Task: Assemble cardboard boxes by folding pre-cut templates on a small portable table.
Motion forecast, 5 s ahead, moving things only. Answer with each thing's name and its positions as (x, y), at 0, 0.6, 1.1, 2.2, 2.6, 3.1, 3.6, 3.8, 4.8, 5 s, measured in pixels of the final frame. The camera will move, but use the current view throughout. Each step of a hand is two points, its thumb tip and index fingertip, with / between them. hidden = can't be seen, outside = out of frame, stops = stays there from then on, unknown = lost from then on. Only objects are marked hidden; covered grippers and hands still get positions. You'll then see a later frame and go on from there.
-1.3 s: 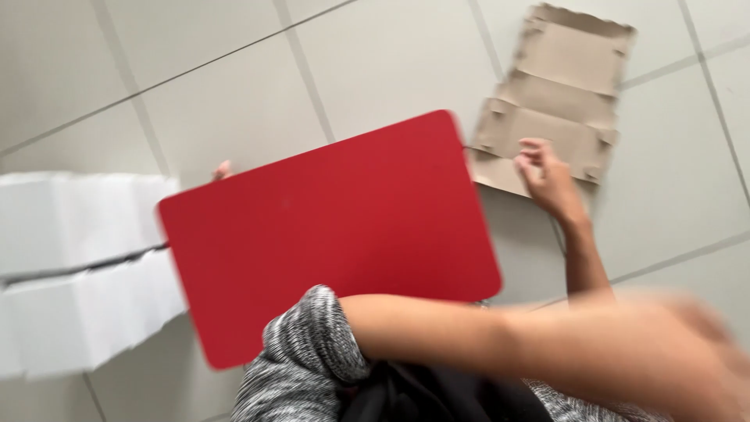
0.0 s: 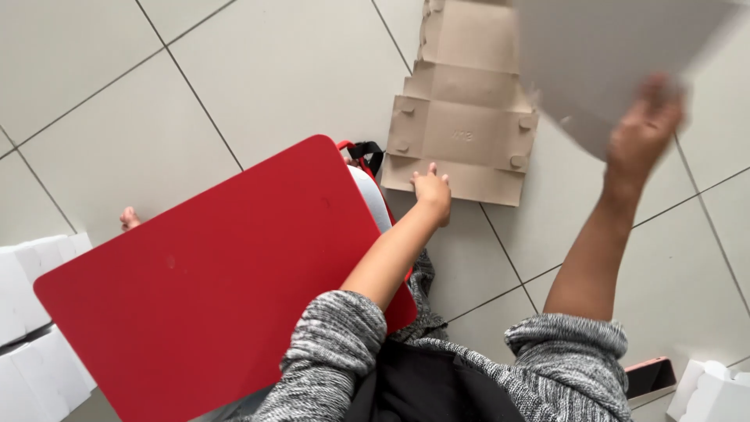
white and brown cardboard box template: (609, 59) (233, 209) (218, 250) (223, 286) (220, 287) (225, 286) (234, 283) (239, 281) (4, 341) (3, 339)
left hand: (442, 220)/(446, 176) (156, 170)/(192, 138) (254, 335)/(239, 301) (214, 306)/(134, 299) (202, 286)/(142, 279) (211, 281)/(182, 255) (234, 272)/(207, 243) (216, 274)/(193, 251) (41, 408)/(68, 358) (68, 378)/(74, 367)
right hand: (642, 92)/(664, 81) (309, 302)/(300, 300) (281, 303)/(261, 272) (286, 265)/(256, 233) (253, 271)/(229, 235) (219, 271)/(205, 238) (234, 261)/(213, 237) (267, 242)/(244, 217) (90, 331)/(80, 352) (94, 338)/(88, 351)

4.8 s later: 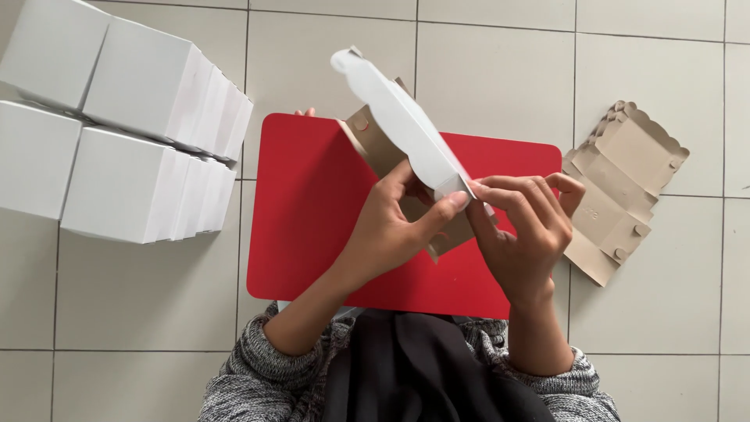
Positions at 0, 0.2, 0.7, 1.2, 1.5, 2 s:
white and brown cardboard box template: (404, 152) (387, 151) (364, 154) (359, 155) (358, 166) (397, 205)
left hand: (466, 211)/(447, 191) (446, 204)/(428, 201) (415, 209)/(425, 197) (412, 219)/(426, 203) (425, 233)/(430, 216) (370, 269)/(374, 272)
right hand: (468, 183)/(472, 191) (456, 189)/(466, 194) (432, 206)/(437, 216) (427, 214)/(434, 220) (423, 218)/(436, 225) (491, 129)/(475, 116)

